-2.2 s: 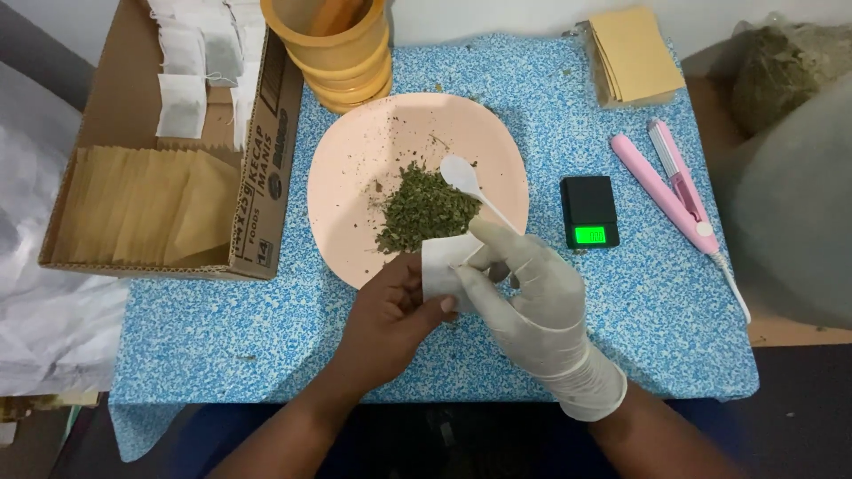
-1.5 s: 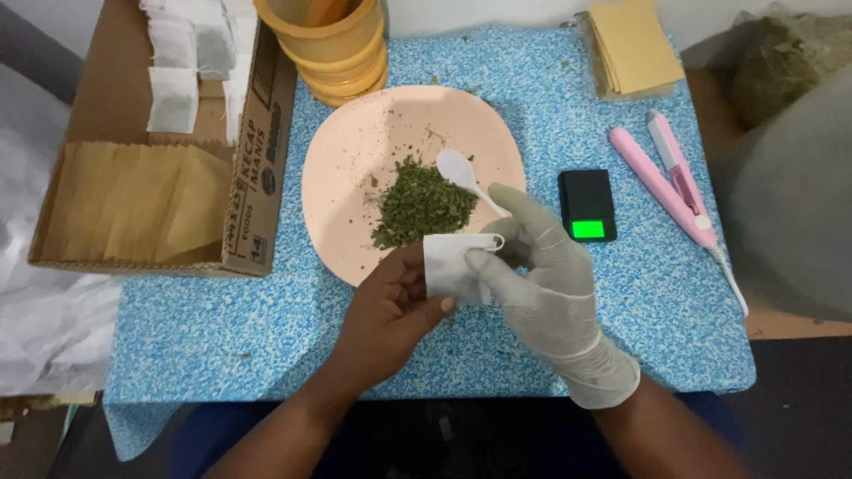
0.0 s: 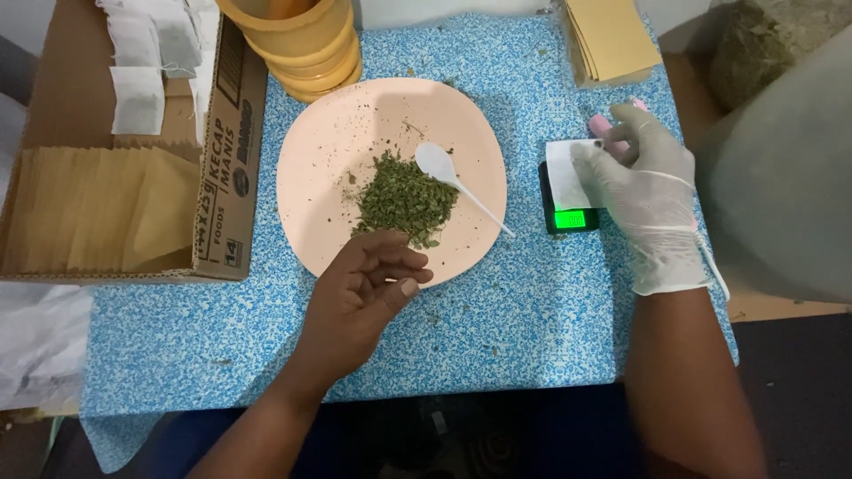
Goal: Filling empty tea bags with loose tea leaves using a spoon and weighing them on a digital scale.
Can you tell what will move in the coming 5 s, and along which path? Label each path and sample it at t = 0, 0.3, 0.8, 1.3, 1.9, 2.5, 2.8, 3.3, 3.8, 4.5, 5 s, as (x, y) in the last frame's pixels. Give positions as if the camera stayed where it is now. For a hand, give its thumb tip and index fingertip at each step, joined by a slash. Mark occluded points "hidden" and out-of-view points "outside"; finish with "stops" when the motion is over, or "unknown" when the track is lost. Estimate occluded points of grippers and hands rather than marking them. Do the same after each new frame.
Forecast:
white tea bag with drawstring: (574, 174) (575, 176) (575, 176) (575, 176) (575, 176) (575, 176) (573, 176) (577, 180) (548, 177) (395, 260) (356, 225)
left hand: (410, 284)/(407, 242) (406, 281)/(405, 241) (407, 280)/(404, 242) (408, 282)/(405, 244) (409, 283)/(406, 244) (409, 283)/(407, 243) (409, 281)/(406, 243) (408, 282)/(405, 242) (399, 274)/(396, 235) (390, 265)/(388, 251) (330, 232)/(331, 224)
right hand: (582, 145)/(606, 106) (643, 110)/(647, 91) (689, 113)/(703, 88) (685, 114)/(699, 89) (686, 115)/(701, 89) (601, 127)/(615, 103) (601, 145)/(581, 121) (610, 142)/(590, 121) (600, 141)/(588, 94) (428, 234)/(414, 199) (465, 198)/(465, 167)

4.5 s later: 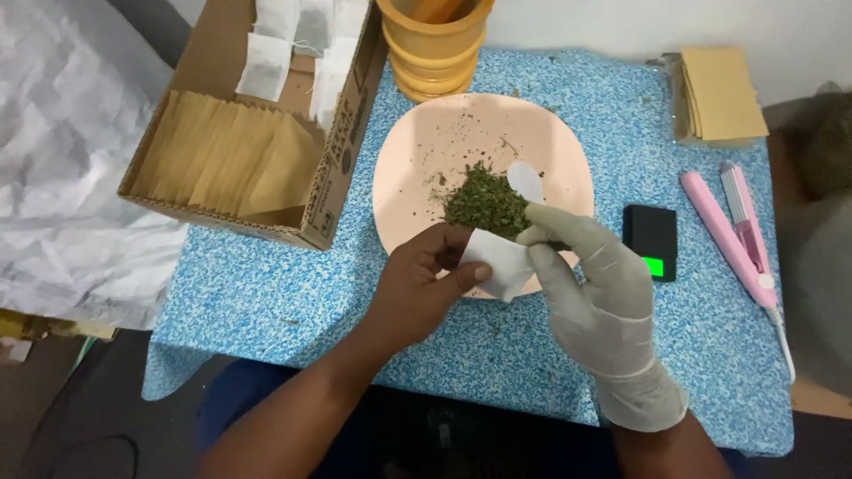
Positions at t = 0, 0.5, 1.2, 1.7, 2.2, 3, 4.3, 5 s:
white tea bag with drawstring: (498, 263) (460, 223) (459, 227) (442, 218) (441, 212) (442, 212) (461, 218) (465, 216)
small white plastic spoon: (535, 197) (535, 197) (543, 201) (566, 180) (545, 177) (533, 184) (530, 195) (526, 198)
left hand: (485, 267)/(482, 253) (432, 223)/(435, 216) (428, 213)/(436, 217) (413, 203)/(428, 208) (411, 196)/(425, 201) (413, 197)/(426, 197) (434, 216)/(441, 207) (440, 216)/(447, 209)
right hand: (538, 246)/(535, 211) (560, 221)/(569, 191) (555, 221)/(566, 215) (587, 199)/(592, 190) (571, 186)/(570, 178) (559, 189)/(553, 180) (570, 211)/(568, 193) (562, 210)/(563, 193)

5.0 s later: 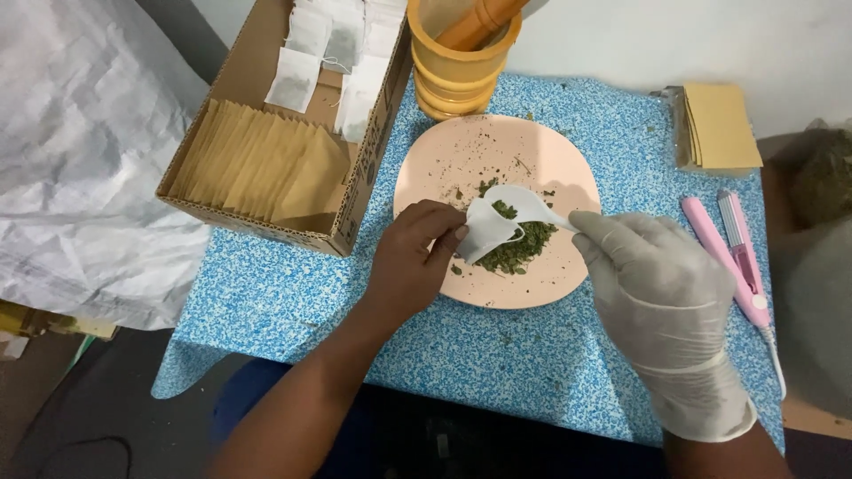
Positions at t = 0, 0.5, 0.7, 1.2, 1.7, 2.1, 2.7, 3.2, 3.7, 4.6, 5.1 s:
white tea bag with drawstring: (485, 230) (480, 223) (476, 221) (485, 228) (515, 254) (677, 242) (683, 237) (665, 241) stops
small white plastic spoon: (545, 216) (564, 186) (547, 199) (541, 206) stops
left hand: (461, 229)/(466, 223) (454, 224)/(460, 215) (449, 215)/(455, 209) (465, 223)/(468, 222) (506, 267)/(500, 244) (500, 263)/(495, 232) (490, 262)/(490, 230) stops
right hand: (579, 228)/(580, 213) (588, 215)/(589, 197) (569, 215)/(571, 207) (524, 229)/(520, 210) (536, 248)/(545, 236) (706, 237)/(716, 226) (700, 230)/(715, 217) (678, 230)/(694, 216) (736, 226)/(741, 220) (750, 238)/(749, 222) (674, 230)/(691, 212)

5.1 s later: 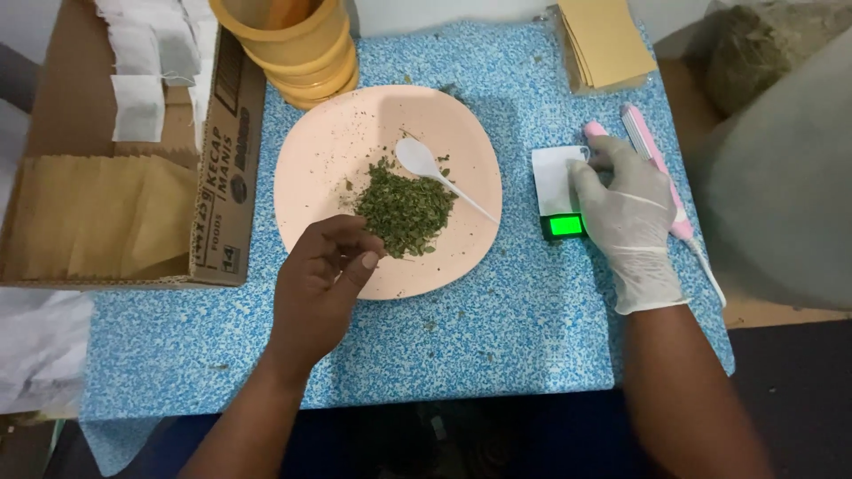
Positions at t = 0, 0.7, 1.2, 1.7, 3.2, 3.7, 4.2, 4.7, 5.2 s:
white tea bag with drawstring: (559, 180) (562, 179) (425, 275) (358, 262) (365, 263) (363, 264) (364, 262) (366, 264) (408, 286)
left hand: (365, 255)/(361, 223) (361, 255)/(358, 224) (433, 303)/(422, 241) (370, 264)/(369, 252) (375, 264)/(376, 251) (371, 265)/(373, 252) (373, 265)/(373, 251) (376, 266)/(377, 254) (412, 283)/(421, 272)
right hand: (577, 163)/(590, 139) (587, 159)/(602, 127) (455, 277)/(459, 252) (597, 194)/(586, 160) (598, 195)/(576, 168) (611, 188)/(589, 159) (614, 217)/(587, 192) (609, 217)/(587, 189) (442, 298)/(445, 262)

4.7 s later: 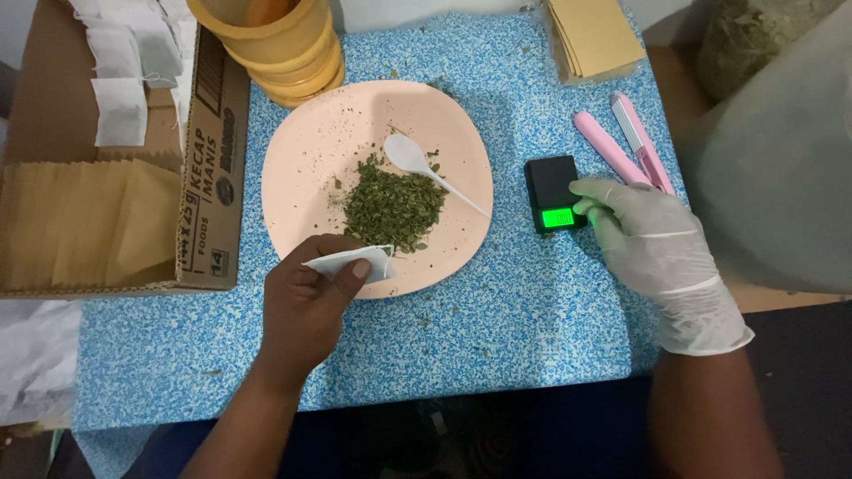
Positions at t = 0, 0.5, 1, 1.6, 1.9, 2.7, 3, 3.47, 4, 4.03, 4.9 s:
white tea bag with drawstring: (357, 263) (399, 284) (569, 155) (389, 268) (369, 259) (425, 268) (476, 219) (562, 167) (557, 176) stops
left hand: (366, 265)/(367, 253) (403, 281)/(411, 269) (375, 271)/(371, 241) (383, 284)/(386, 256) (369, 271)/(369, 245) (418, 277)/(419, 254) (412, 277)/(415, 256) (397, 281)/(401, 263) stops
right hand: (600, 209)/(578, 182) (433, 295)/(435, 259) (584, 175)/(607, 133) (513, 239)/(497, 215) (607, 187)/(584, 151) (456, 278)/(460, 238) (504, 230)/(512, 194) (584, 175)/(596, 143) (578, 178)/(588, 146) (580, 177)/(589, 145) (629, 155)/(631, 140)

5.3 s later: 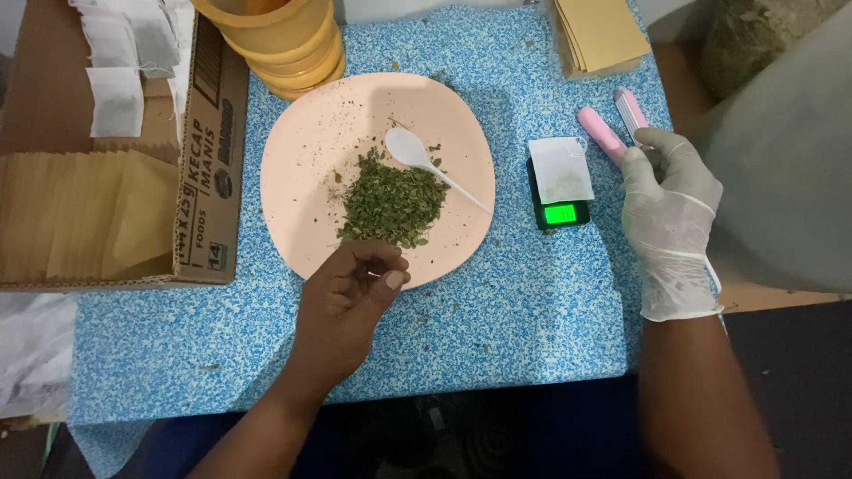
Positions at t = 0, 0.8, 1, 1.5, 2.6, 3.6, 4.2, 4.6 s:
white tea bag with drawstring: (560, 170) (560, 170) (560, 170) (560, 170) (559, 170) (357, 219) (307, 207) (310, 211)
small white plastic spoon: (429, 166) (429, 166) (429, 166) (429, 166) (429, 166) (429, 166) (427, 161) (439, 137)
left hand: (398, 275)/(401, 261) (399, 275)/(405, 265) (399, 275)/(403, 260) (399, 275)/(404, 261) (392, 273)/(396, 256) (335, 235)/(338, 228) (270, 210)/(273, 208) (272, 211)/(285, 211)
right hand: (629, 148)/(635, 132) (625, 148)/(631, 136) (615, 148)/(619, 144) (606, 165)/(604, 148) (590, 170)/(598, 144) (441, 218)/(443, 182) (454, 184)/(455, 168) (479, 167)/(471, 145)

